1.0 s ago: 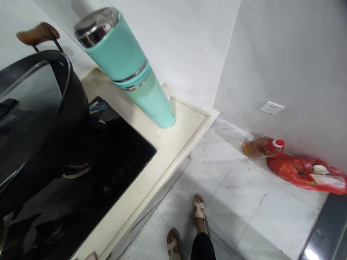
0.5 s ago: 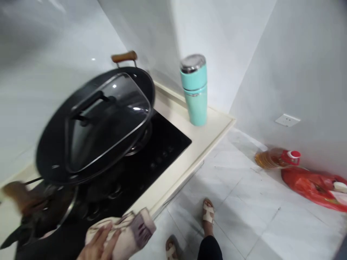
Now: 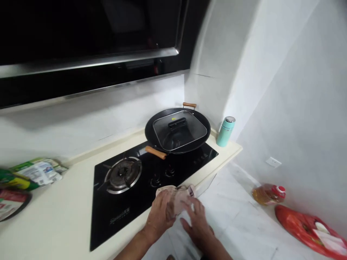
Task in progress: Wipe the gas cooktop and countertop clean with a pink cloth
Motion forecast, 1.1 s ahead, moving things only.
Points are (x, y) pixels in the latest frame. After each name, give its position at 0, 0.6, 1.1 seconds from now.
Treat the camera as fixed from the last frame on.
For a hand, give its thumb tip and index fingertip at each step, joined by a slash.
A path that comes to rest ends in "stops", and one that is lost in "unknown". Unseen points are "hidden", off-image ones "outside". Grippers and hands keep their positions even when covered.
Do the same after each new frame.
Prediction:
pink cloth with purple trim: hidden (181, 192) (191, 167)
right hand: (185, 219)/(183, 203) (177, 192)/(178, 191) (179, 166)/(180, 161)

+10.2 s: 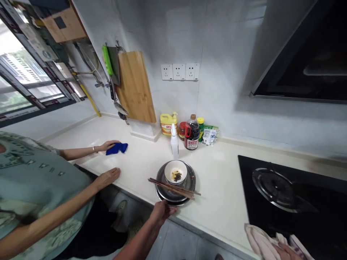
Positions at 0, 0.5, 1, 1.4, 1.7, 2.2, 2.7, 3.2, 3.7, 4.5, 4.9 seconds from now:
pink cloth with purple trim: hidden hidden (268, 243) (229, 225) (221, 226) (223, 237) (239, 230) (289, 233) (295, 234) (247, 206) (246, 205)
stack of metal plates with bowl and chopsticks: (176, 183) (153, 172) (134, 162) (135, 159) (135, 159) (135, 159) (135, 159) (135, 159) (135, 159) hidden hidden

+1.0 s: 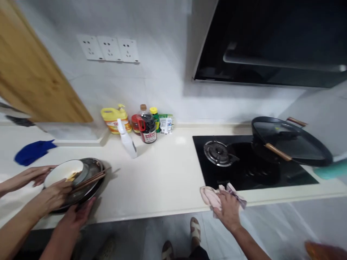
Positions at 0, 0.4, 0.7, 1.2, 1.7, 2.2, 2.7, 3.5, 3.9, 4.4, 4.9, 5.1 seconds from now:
pink cloth with purple trim: (220, 198) (194, 201) (187, 208) (190, 215) (200, 202) (229, 186) (232, 185) (204, 178) (204, 177) (208, 173) (216, 170) (217, 169)
left hand: (79, 202)/(86, 191) (130, 207)/(132, 203) (187, 210)/(185, 197) (180, 205)/(180, 213) (192, 200)/(190, 197) (224, 180)/(220, 180) (219, 161)/(213, 167) (193, 161)/(188, 159) (193, 179)/(194, 174) (195, 179)/(196, 181) (204, 164)/(201, 168) (206, 164)/(204, 167)
right hand: (216, 206)/(216, 196) (192, 204)/(190, 195) (195, 197)/(184, 202) (197, 206)/(189, 202) (215, 196)/(204, 195) (240, 178)/(230, 183) (252, 176)/(255, 187) (224, 194)/(223, 187) (229, 196)/(232, 196) (236, 187)/(236, 192) (244, 169)/(241, 170) (246, 165)/(241, 167)

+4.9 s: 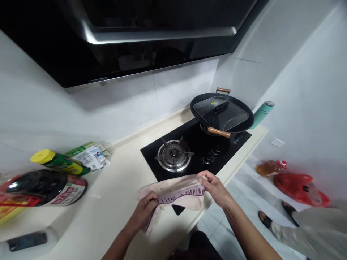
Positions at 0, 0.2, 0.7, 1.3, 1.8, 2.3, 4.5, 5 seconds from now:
pink cloth with purple trim: (173, 198) (174, 197) (175, 193) (179, 201) (175, 194) (171, 193) (198, 156) (182, 137)
left hand: (157, 200)/(156, 207) (160, 199)/(159, 202) (173, 197)/(171, 195) (153, 211)/(157, 209) (156, 185)/(158, 180) (162, 202)/(163, 194) unknown
right hand: (200, 178)/(198, 176) (199, 174)/(197, 174) (195, 173)/(192, 170) (214, 194)/(210, 193) (202, 177)/(202, 173) (180, 197)/(180, 179) (196, 144)/(194, 141) (176, 131)/(177, 129)

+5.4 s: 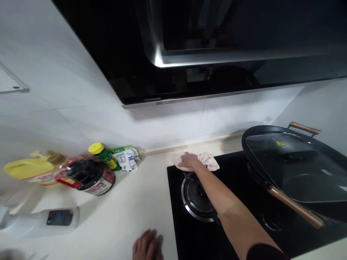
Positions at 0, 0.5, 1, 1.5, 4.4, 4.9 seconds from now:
pink cloth with purple trim: (196, 162) (170, 187) (169, 201) (184, 255) (212, 163) (157, 189)
right hand: (177, 166)/(181, 162) (154, 206)/(159, 200) (155, 209)/(165, 189) outside/(181, 234) (200, 160)/(202, 158) (148, 196)/(149, 194)

